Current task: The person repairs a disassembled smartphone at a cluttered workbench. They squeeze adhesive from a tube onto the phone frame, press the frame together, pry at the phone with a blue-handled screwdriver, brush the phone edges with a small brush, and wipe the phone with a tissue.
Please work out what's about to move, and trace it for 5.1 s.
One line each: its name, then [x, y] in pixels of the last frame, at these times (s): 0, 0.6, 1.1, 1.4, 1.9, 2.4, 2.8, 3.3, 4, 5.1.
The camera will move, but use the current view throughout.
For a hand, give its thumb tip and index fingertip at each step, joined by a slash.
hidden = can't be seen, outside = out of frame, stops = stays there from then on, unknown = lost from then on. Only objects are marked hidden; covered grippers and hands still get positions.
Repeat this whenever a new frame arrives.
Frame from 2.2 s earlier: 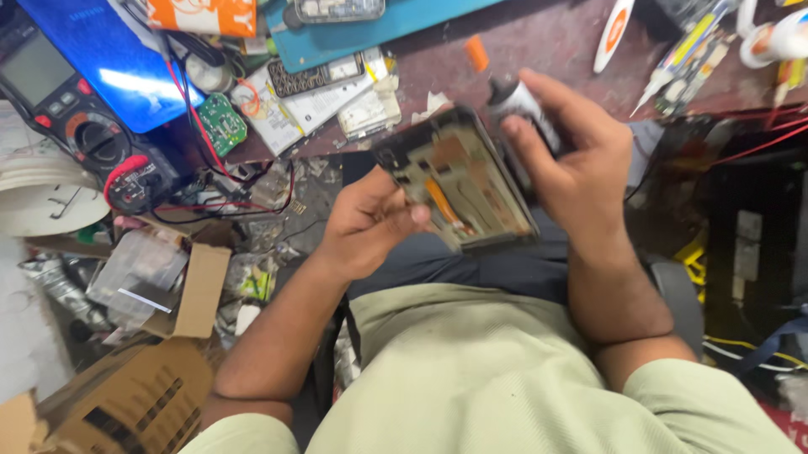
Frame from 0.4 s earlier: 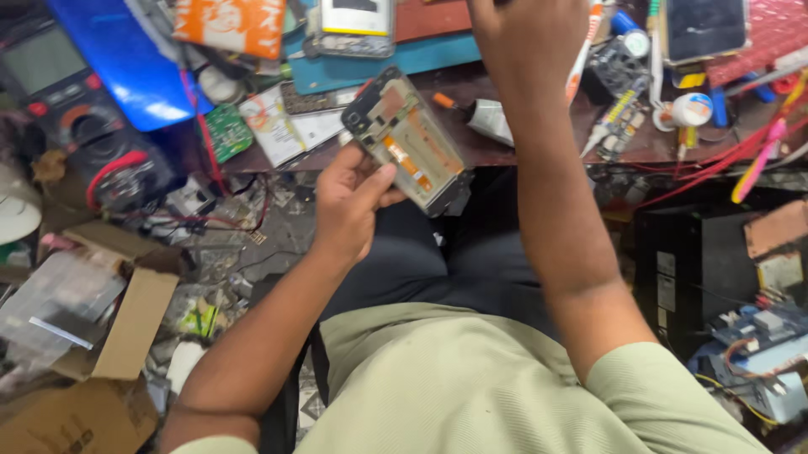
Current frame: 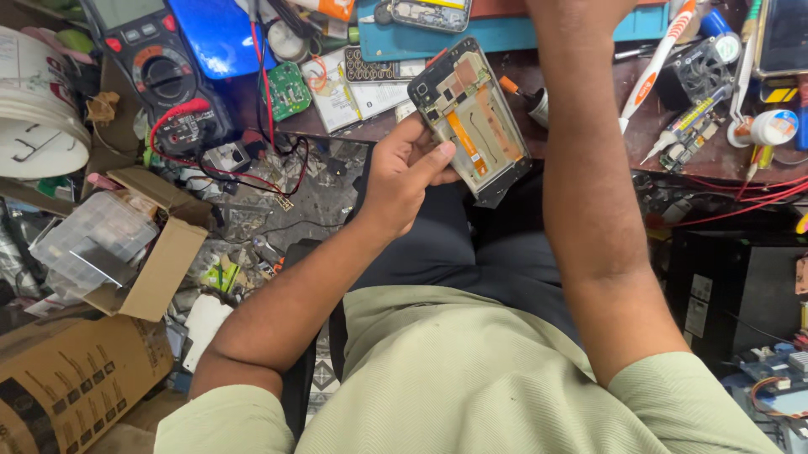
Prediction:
opened black smartphone: [470, 121] [453, 95] [444, 81] [457, 85] [455, 88] [457, 90] [463, 94] [460, 95] [481, 108] [474, 124]
white battery with green sticker: hidden hidden [493, 155] [492, 151] [496, 137] [495, 136] [493, 134] [492, 147] [499, 137] [482, 151]
left hand: [446, 148]/[453, 117] [436, 132]/[439, 98] [437, 130]/[438, 99] [448, 143]/[449, 120] [450, 144]/[448, 118] [450, 145]/[448, 118] [458, 155]/[457, 119] [452, 153]/[450, 123] [468, 164]/[467, 137] [455, 158]/[443, 103]

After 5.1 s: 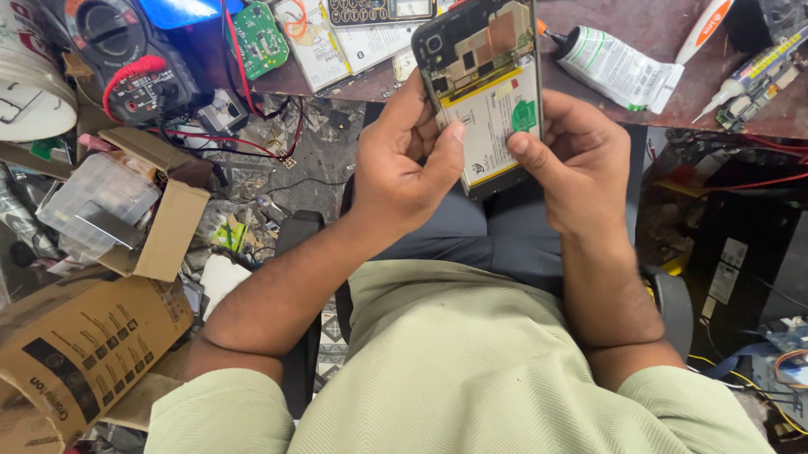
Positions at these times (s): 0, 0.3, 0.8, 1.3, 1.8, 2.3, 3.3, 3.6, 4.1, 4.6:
opened black smartphone: [482, 91] [487, 91] [483, 96] [508, 139] [518, 143] stops
white battery with green sticker: [492, 125] [494, 124] [490, 127] [500, 171] [507, 178] [514, 172] [511, 167] [512, 166] [511, 166] [513, 177]
left hand: [459, 136]/[444, 65] [450, 120]/[450, 59] [460, 120]/[449, 57] [479, 157]/[489, 100] [486, 169]/[500, 105] [486, 174]/[496, 111] [491, 173]/[506, 120] [489, 174]/[501, 118] [488, 173]/[508, 120] [484, 168]/[493, 101]
right hand: [512, 139]/[520, 98] [514, 137]/[520, 96] [503, 148]/[511, 93] [573, 125]/[538, 100] [545, 135]/[543, 114] [565, 138]/[553, 115] [541, 142]/[552, 122] [543, 142]/[551, 114] [545, 152]/[557, 123] [556, 169]/[547, 116]

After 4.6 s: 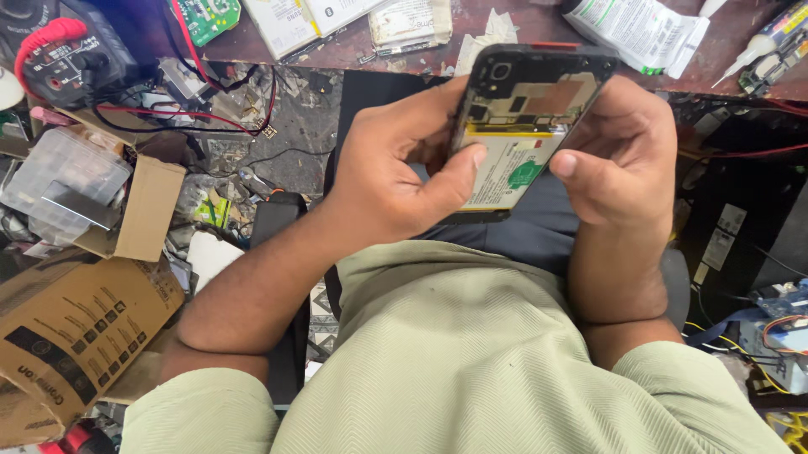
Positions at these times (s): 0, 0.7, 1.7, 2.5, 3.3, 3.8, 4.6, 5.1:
opened black smartphone: [523, 126] [575, 150] [507, 111] [485, 94] [410, 43] [430, 55] [570, 41] outside
adhesive tube with orange cap: [636, 28] [636, 28] [636, 28] [636, 28] outside outside outside outside
white battery with green sticker: [510, 169] hidden [499, 152] [488, 132] [437, 65] [453, 77] [570, 72] [794, 8]
left hand: [476, 159]/[486, 79] [489, 169]/[542, 136] [467, 136]/[470, 70] [450, 112]/[449, 54] [393, 73]/[352, 22] [412, 74]/[379, 20] [469, 59]/outside unknown
right hand: [559, 159]/[550, 95] [582, 146]/[555, 136] [655, 81]/[602, 11] [672, 74]/[596, 54] [585, 19]/outside outside [589, 63]/[586, 31] outside

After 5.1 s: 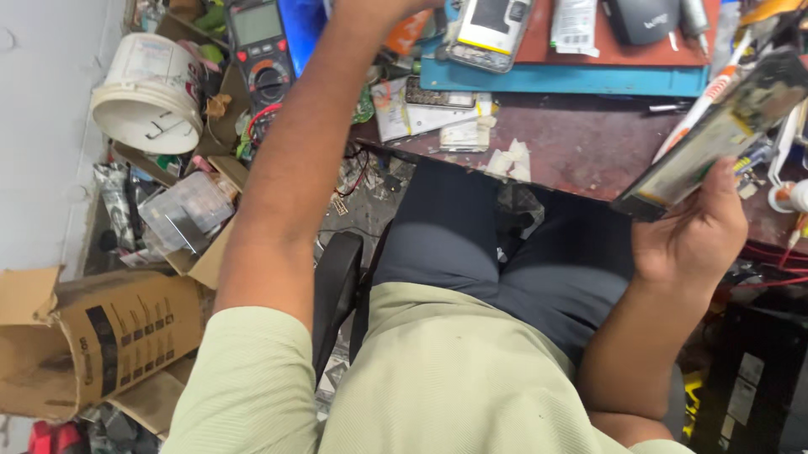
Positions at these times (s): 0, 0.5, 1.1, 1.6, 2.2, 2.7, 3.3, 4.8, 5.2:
opened black smartphone: [713, 136] [768, 189] [595, 140] [563, 139] [563, 143] [577, 145] [577, 145] [559, 145] [559, 145]
white battery with green sticker: [694, 156] [773, 192] [606, 154] [570, 144] [572, 144] [580, 145] [579, 145] [569, 147] [569, 147]
orange Mercury box: [458, 74] [547, 123] [572, 117] stops
right hand: [736, 160]/[712, 132] outside/[806, 160] [616, 140]/[627, 121] [560, 160]/[588, 120] [629, 158]/[663, 120] [619, 158]/[667, 117] [629, 152]/[670, 121] [637, 151]/[673, 113] [619, 159]/[663, 122]

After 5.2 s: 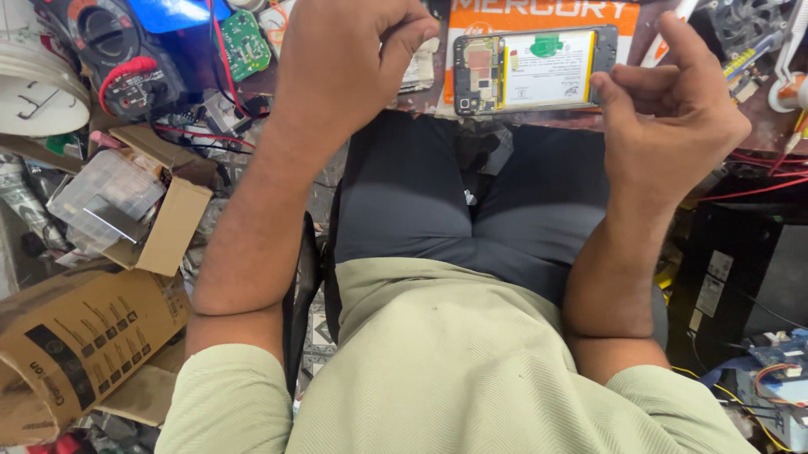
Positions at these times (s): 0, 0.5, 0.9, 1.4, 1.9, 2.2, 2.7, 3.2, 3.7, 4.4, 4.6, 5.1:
left hand: [427, 31]/[418, 26] [429, 19]/[368, 63] [441, 185]/[442, 32] [580, 327]/[620, 203] [549, 305]/[538, 76] [323, 219]/[200, 76] [484, 114]/[437, 126] [500, 117]/[456, 131] [502, 139]/[494, 83] [440, 54]/[441, 31] [432, 40]/[437, 12] [419, 22]/outside
right hand: [604, 80]/[662, 26] [450, 176]/[464, 150] [494, 254]/[448, 150] [806, 165]/[800, 49] [504, 203]/[477, 155] [439, 204]/[435, 187] [617, 59]/[612, 82] outside [580, 95]/[588, 89] outside outside [597, 5]/outside

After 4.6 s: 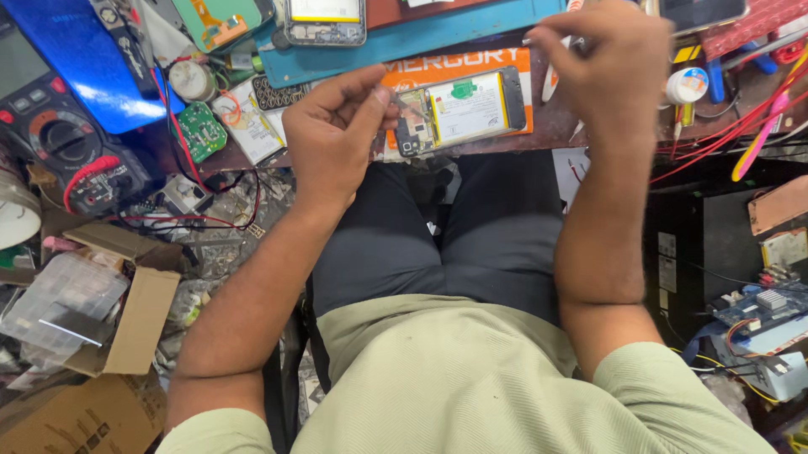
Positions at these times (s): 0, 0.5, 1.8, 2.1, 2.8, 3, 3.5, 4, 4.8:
blue-handled screwdriver: hidden [483, 35] [452, 49] [481, 53] [547, 131] [556, 138] [484, 230] [475, 211] [454, 207]
thin clear tape strip: [409, 106] [398, 93] [419, 99] [404, 94] [434, 124] [436, 130] [434, 138] [455, 110] [436, 109]
left hand: [380, 92]/[379, 70] [366, 80]/[365, 57] [389, 95]/[388, 71] [376, 90]/[374, 76] [417, 109]/[414, 94] [417, 112]/[422, 92] [417, 114]/[415, 120] [414, 94]/[406, 101] [417, 105]/[414, 93]
right hand: [542, 36]/[553, 28] [507, 46]/[510, 32] [501, 51]/[507, 47] [535, 61]/[545, 53] [520, 174]/[527, 142] [489, 165]/[527, 164] [434, 165]/[482, 190] [458, 127]/[494, 173] [440, 131]/[461, 158]

